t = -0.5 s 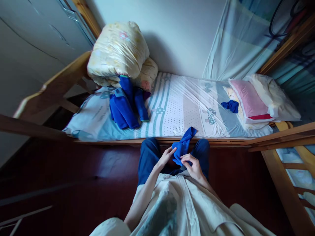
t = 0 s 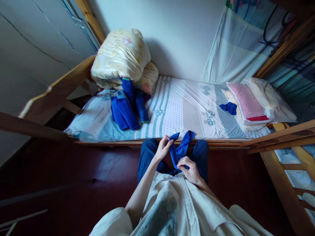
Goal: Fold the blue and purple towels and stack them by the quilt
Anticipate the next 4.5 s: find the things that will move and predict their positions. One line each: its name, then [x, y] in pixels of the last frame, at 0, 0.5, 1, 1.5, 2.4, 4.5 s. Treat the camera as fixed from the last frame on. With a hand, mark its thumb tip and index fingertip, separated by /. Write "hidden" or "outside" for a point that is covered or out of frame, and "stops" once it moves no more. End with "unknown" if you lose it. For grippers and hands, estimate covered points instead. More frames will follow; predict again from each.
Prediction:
blue towel: [179, 150] [169, 155] [164, 160] [169, 150] [171, 151] [182, 146]
left hand: [174, 139]/[168, 143] [168, 145]/[161, 143] [153, 141]/[149, 137] [169, 147]/[164, 133] [154, 137]/[161, 140] [117, 127]/[118, 127]
right hand: [178, 166]/[176, 168] [175, 154]/[175, 144] [169, 169]/[172, 164] [176, 151]/[176, 151] [177, 145]/[176, 143] [243, 135]/[243, 136]

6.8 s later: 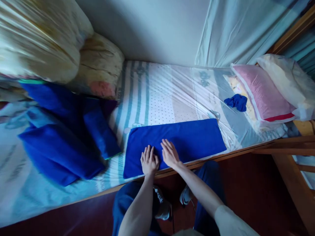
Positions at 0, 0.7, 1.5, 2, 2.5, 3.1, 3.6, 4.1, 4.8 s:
left hand: [156, 155]/[154, 146] [156, 156]/[154, 146] [156, 157]/[153, 146] [155, 156]/[154, 146] [155, 156]/[153, 146] [161, 151]/[166, 142] [152, 154]/[156, 145] [139, 136]/[134, 128] [161, 149]/[160, 140]
right hand: [163, 150]/[160, 143] [189, 141]/[184, 135] [216, 134]/[215, 128] [175, 145]/[177, 137] [172, 146]/[173, 137] stops

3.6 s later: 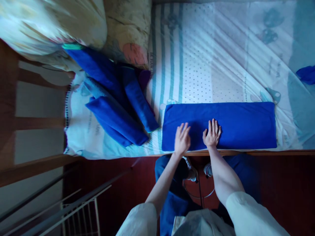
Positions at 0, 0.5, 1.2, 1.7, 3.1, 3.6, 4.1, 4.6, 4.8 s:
blue towel: [219, 125] [220, 125] [212, 126] [204, 127] [203, 127] [202, 128] [212, 127] [216, 128] [217, 129]
left hand: [187, 136]/[190, 127] [175, 114]/[170, 104] [195, 132]/[195, 121] [195, 132]/[195, 121] [196, 132]/[195, 122] [197, 132]/[196, 122] [196, 132]/[196, 123] [220, 107]/[221, 102] [220, 107]/[219, 106]
right hand: [207, 130]/[209, 120] [206, 130]/[209, 120] [206, 130]/[208, 120] [209, 127]/[208, 117] [216, 144]/[216, 150] [215, 140]/[220, 148] [215, 140]/[217, 146] stops

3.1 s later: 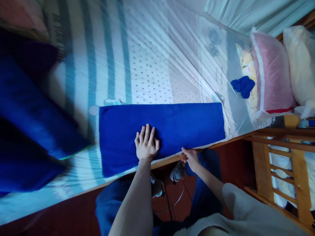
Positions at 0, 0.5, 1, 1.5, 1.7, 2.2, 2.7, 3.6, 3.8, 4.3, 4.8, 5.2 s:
blue towel: [165, 132] [163, 133] [175, 130] [179, 131] [180, 131] [190, 143] [246, 234] outside outside [213, 211] [182, 137] [172, 135]
left hand: [156, 139]/[154, 127] [157, 139]/[154, 127] [156, 139]/[155, 128] [180, 108]/[181, 103] [180, 108]/[180, 107] [187, 113]/[187, 108] unknown
right hand: [181, 148]/[182, 154] [179, 143]/[185, 151] [180, 144]/[182, 149] [179, 143]/[182, 148] [179, 144]/[182, 149] [192, 159]/[193, 161] [300, 207]/[265, 177] outside outside/[306, 233] [297, 163]/[295, 153] [210, 145]/[208, 144] [196, 152]/[193, 150]

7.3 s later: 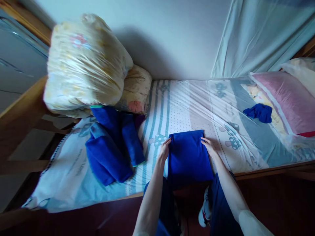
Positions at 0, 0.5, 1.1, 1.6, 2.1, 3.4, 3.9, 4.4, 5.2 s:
blue towel: [189, 157] [187, 155] [187, 152] [186, 152] [187, 151] [189, 157] [189, 162] [189, 161] [188, 156]
left hand: [171, 138]/[171, 137] [169, 136]/[169, 135] [174, 137]/[169, 132] [178, 141]/[173, 133] [183, 162]/[179, 153] [170, 180]/[169, 180] [166, 187]/[164, 188] [169, 185]/[169, 179] [167, 174]/[167, 173]
right hand: [200, 139]/[200, 137] [200, 134]/[200, 131] [198, 134]/[200, 128] [192, 137]/[195, 129] [195, 155]/[198, 146] [211, 174]/[211, 173] [212, 178]/[214, 178] [212, 178]/[210, 174] [209, 166]/[209, 163]

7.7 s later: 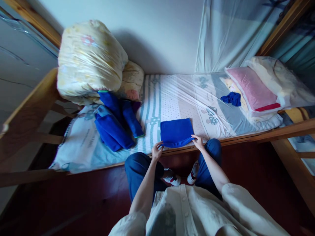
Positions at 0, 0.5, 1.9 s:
left hand: [163, 145]/[163, 143] [160, 145]/[160, 145] [167, 151]/[169, 143]
right hand: [193, 139]/[190, 137] [193, 138]/[194, 141] [189, 146]/[186, 140]

